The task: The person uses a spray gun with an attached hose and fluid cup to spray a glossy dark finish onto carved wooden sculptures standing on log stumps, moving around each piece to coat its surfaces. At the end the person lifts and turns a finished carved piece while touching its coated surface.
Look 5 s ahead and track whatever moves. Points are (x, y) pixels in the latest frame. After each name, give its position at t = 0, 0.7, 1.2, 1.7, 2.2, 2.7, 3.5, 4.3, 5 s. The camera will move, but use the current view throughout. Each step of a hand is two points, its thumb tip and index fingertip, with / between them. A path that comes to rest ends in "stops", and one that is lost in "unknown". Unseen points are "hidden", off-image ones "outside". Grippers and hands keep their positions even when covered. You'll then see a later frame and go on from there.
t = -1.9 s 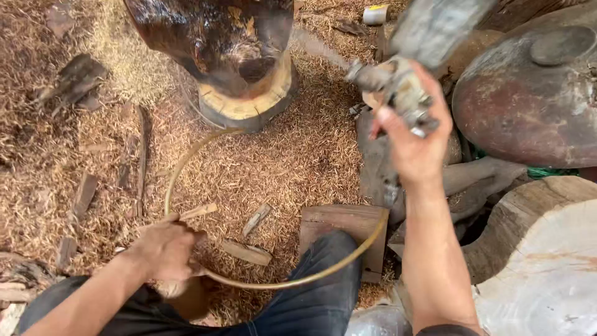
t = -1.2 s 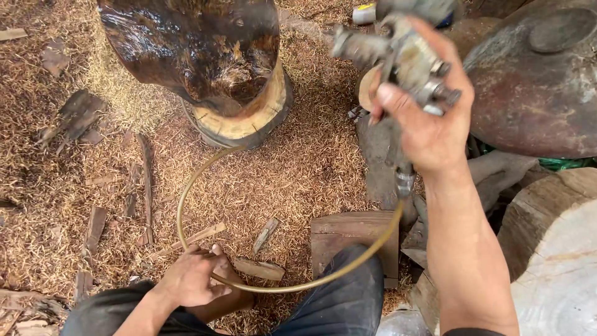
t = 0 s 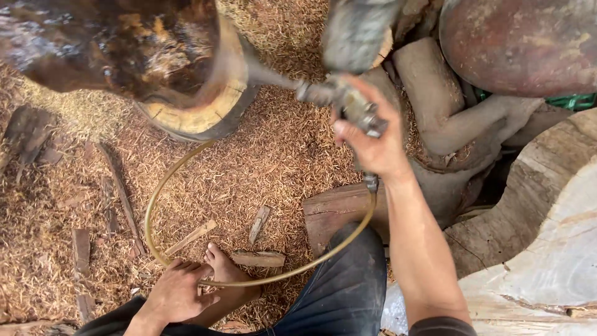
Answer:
metal spray gun with fluid cup: (349, 95) (347, 16) (315, 64) (298, 97) (299, 84) (304, 128) (312, 167) (337, 144) (330, 141)
yellow air hose: (213, 284) (197, 292) (202, 301) (202, 308) (205, 305) (214, 316) (172, 277) (175, 278) (208, 311)
left hand: (217, 300)/(208, 279) (205, 294)/(199, 289) (201, 303)/(198, 298) (193, 305)/(197, 303) (198, 313)/(204, 298) (207, 312)/(211, 306) (228, 326)/(206, 310) (229, 325)/(210, 301) (201, 314)/(184, 305)
right hand: (337, 122)/(347, 76) (330, 44)/(341, 5) (310, 90)/(309, 55) (302, 120)/(296, 88) (292, 103)/(299, 72) (294, 152)/(298, 121) (301, 193)/(317, 163) (313, 171)/(350, 135) (303, 176)/(344, 133)

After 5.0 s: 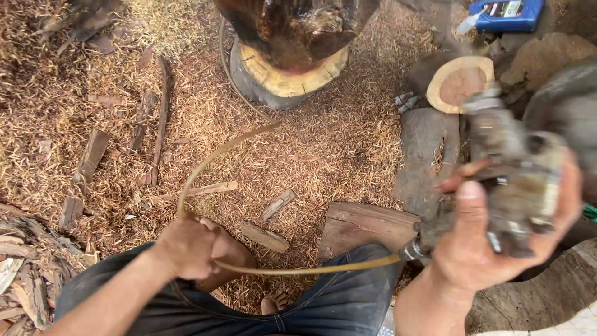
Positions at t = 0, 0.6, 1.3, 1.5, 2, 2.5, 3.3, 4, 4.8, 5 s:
metal spray gun with fluid cup: (521, 168) (478, 158) (525, 156) (388, 177) (336, 168) (328, 164) (330, 174) (338, 194) (447, 105) (573, 43)
yellow air hose: (224, 267) (203, 234) (225, 235) (177, 228) (160, 232) (161, 229) (151, 225) (154, 217) (77, 161) outside
left hand: (218, 268)/(200, 251) (212, 230)/(194, 218) (222, 235)/(204, 219) (194, 214)/(171, 213) (167, 222)/(142, 227) (170, 218)/(144, 223) (165, 213)/(141, 216) (167, 207)/(142, 210) (79, 125)/(52, 134) outside
right hand: (464, 186)/(537, 166) (438, 193)/(488, 150) (475, 178)/(543, 147) (364, 200)/(392, 175) (321, 186)/(344, 163) (312, 182)/(334, 158) (314, 187)/(337, 162) (316, 215)/(346, 187) (391, 151)/(472, 78) (465, 112)/outside

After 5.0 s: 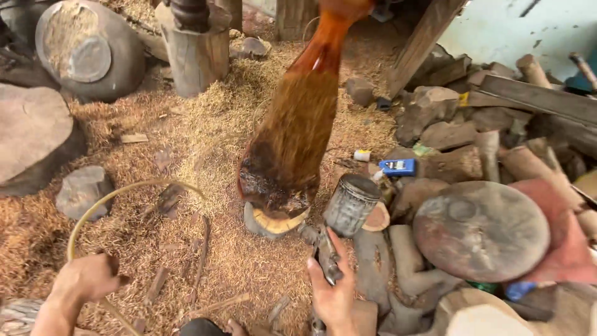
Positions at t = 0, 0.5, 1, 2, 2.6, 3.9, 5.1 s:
metal spray gun with fluid cup: (326, 247) outside (176, 150) (383, 151) outside outside outside
yellow air hose: (107, 306) outside outside (145, 52) (199, 40) (260, 32) (329, 33)
left hand: (130, 280)/(107, 285) (63, 300)/(46, 303) (14, 223)/(18, 221) (174, 44)/(168, 44) (220, 48)/(219, 44) (271, 40)/(278, 42) (323, 43)/(330, 49)
right hand: (309, 263)/(327, 235) (525, 249)/outside (118, 177)/(214, 126) (303, 164)/(337, 180) outside outside outside

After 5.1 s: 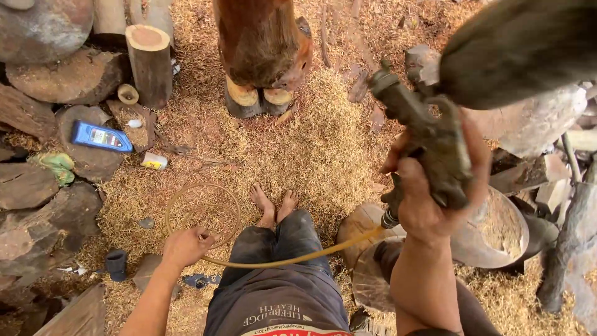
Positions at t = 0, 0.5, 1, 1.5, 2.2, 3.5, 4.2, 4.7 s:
metal spray gun with fluid cup: (434, 126) (437, 130) (396, 123) (419, 102) (372, 115) (382, 122) (386, 110) (391, 106)
yellow air hose: (210, 259) (222, 264) (247, 263) (263, 260) (261, 265) (270, 263) (278, 251) (286, 246)
left hand: (218, 237)/(207, 238) (232, 243)/(217, 247) (252, 243)/(240, 246) (265, 243)/(251, 246) (264, 247)/(251, 249) (270, 252)/(257, 253) (279, 243)/(266, 240) (287, 242)/(275, 241)
right hand: (415, 160)/(469, 124) (410, 162)/(442, 123) (383, 145)/(400, 113) (411, 140)/(438, 99) (364, 142)/(374, 110) (377, 138)/(386, 117) (382, 127)/(391, 107) (384, 124)/(395, 105)

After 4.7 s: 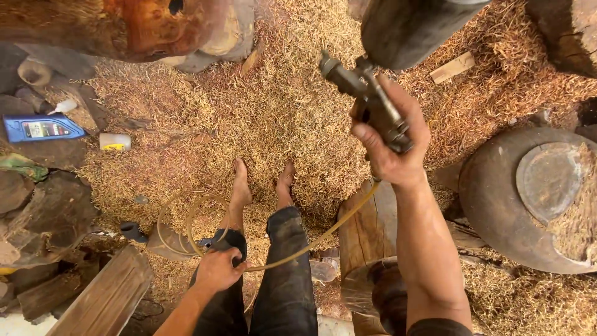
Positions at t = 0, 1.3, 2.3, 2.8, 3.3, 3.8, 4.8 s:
metal spray gun with fluid cup: (368, 91) (332, 74) (311, 59) (322, 56) (333, 95) (380, 30) (282, 200)
yellow air hose: (250, 269) (250, 244) (261, 237) (263, 240) (262, 245) (268, 242) (201, 260)
left hand: (249, 265)/(237, 261) (253, 248)/(244, 242) (265, 246)/(260, 238) (267, 250)/(260, 244) (260, 247)/(251, 241) (268, 246)/(258, 242) (200, 243)/(188, 245)
right hand: (352, 136)/(376, 90) (325, 99)/(336, 67) (307, 79)/(311, 51) (313, 82)/(322, 51) (331, 124)/(341, 91) (360, 63)/(380, 14) (275, 224)/(287, 200)

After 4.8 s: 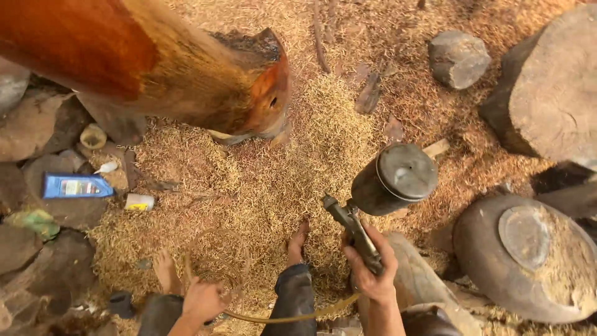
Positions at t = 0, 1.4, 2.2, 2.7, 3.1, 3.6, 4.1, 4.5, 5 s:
metal spray gun with fluid cup: (354, 229) outside hidden hidden hidden hidden hidden hidden hidden
yellow air hose: (233, 315) (49, 292) outside outside outside outside outside outside outside
left hand: (234, 295)/(219, 298) (47, 267)/(34, 253) outside outside outside outside outside outside outside
right hand: (346, 251)/(364, 226) outside unknown

